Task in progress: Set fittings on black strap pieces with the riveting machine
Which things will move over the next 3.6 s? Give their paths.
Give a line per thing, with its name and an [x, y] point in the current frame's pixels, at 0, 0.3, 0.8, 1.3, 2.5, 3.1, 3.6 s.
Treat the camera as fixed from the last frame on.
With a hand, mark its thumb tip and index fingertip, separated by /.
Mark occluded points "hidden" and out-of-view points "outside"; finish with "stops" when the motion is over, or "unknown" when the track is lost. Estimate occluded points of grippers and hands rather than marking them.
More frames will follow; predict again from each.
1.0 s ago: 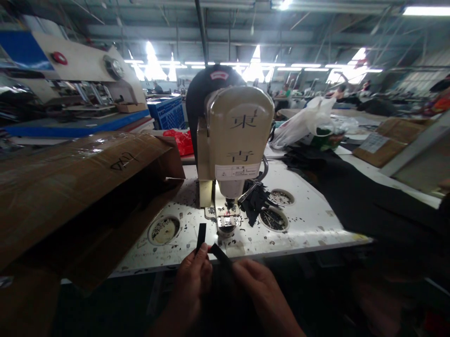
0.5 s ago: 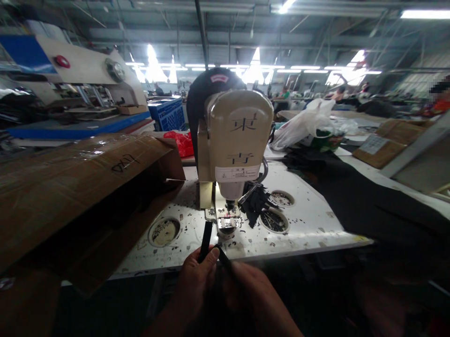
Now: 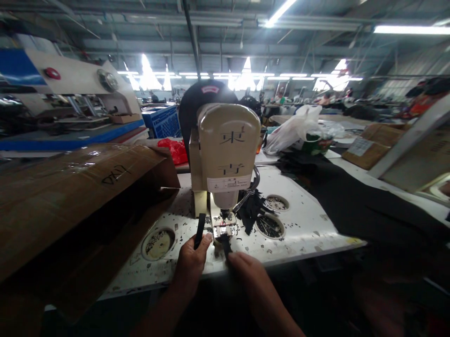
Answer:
black strap piece: [226, 245] [225, 238] [225, 236] [224, 233] hidden [223, 262] [223, 240]
black strap piece: [200, 230] [205, 222] [212, 218] [208, 215] hidden [202, 261] [204, 236]
left hand: [211, 233]/[209, 243] [219, 227]/[213, 227] [225, 225]/[219, 222] [221, 220]/[218, 223] [239, 296]/[245, 304] [222, 254]/[218, 253] [218, 230]/[214, 228]
right hand: [227, 251]/[229, 267] [226, 245]/[225, 257] [225, 244]/[232, 258] [224, 243]/[231, 257] [227, 275]/[227, 277] [225, 271]/[229, 288] [225, 244]/[219, 253]

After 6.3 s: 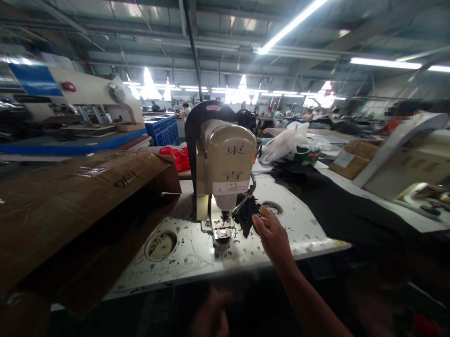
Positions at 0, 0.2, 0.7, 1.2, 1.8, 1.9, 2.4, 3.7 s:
black strap piece: hidden hidden [231, 272] [234, 284] [225, 249] [225, 247] [226, 239] [249, 230]
right hand: [253, 218]/[255, 213] [222, 279]/[217, 274] [242, 264]/[242, 276] [235, 271]/[235, 300] [226, 255]/[229, 273] [226, 251]/[229, 269] [225, 242]/[229, 258] [249, 230]/[250, 247]

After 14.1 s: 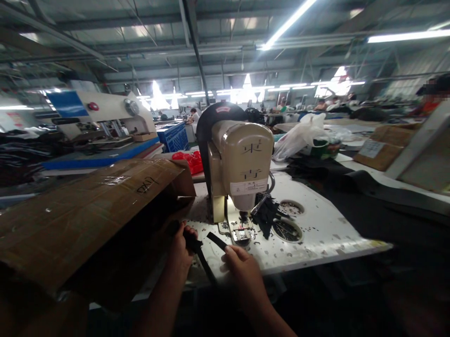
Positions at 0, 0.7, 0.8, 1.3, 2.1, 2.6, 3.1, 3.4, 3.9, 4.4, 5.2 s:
bundle of black strap pieces: [188, 240] [192, 236] [189, 236] [194, 248] [173, 264] [218, 249] [221, 245] [226, 237] [230, 229] [232, 229] [205, 265]
black strap piece: [218, 242] [206, 249] [208, 251] [210, 254] [214, 261] [239, 260] [241, 255] [245, 247] [245, 242] stops
left hand: [187, 222]/[185, 224] [184, 216]/[186, 217] [183, 215]/[183, 217] [199, 242]/[199, 251] [190, 254]/[185, 276] [233, 248]/[225, 267] [236, 243]/[226, 263] [241, 235]/[232, 248] [244, 230]/[237, 228] [244, 228]/[238, 229] [223, 257]/[218, 263]
right hand: [224, 245]/[222, 249] [209, 262]/[205, 263] [210, 262]/[206, 266] [200, 272]/[197, 279] [220, 267]/[221, 275] [241, 265]/[241, 277] [246, 257]/[246, 270] [245, 254]/[250, 271] [245, 243]/[249, 258] [245, 244]/[251, 260] [245, 243]/[244, 258]

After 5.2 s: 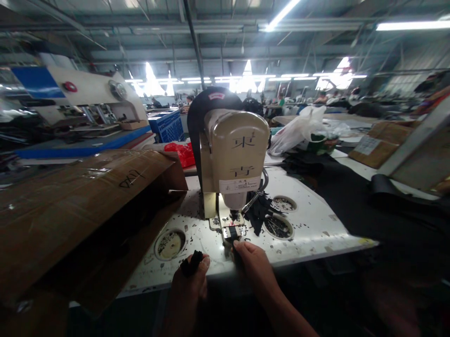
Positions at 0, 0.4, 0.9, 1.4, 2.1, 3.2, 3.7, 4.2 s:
bundle of black strap pieces: [192, 263] [197, 276] [204, 287] [222, 294] [231, 295] [220, 272] [218, 253] hidden
black strap piece: hidden hidden hidden hidden hidden hidden [235, 270] [233, 238]
left hand: [211, 256]/[207, 259] [213, 269]/[212, 271] [221, 280]/[219, 291] [244, 292]/[246, 300] [244, 294]/[246, 327] [241, 272]/[238, 276] [236, 253]/[228, 262] unknown

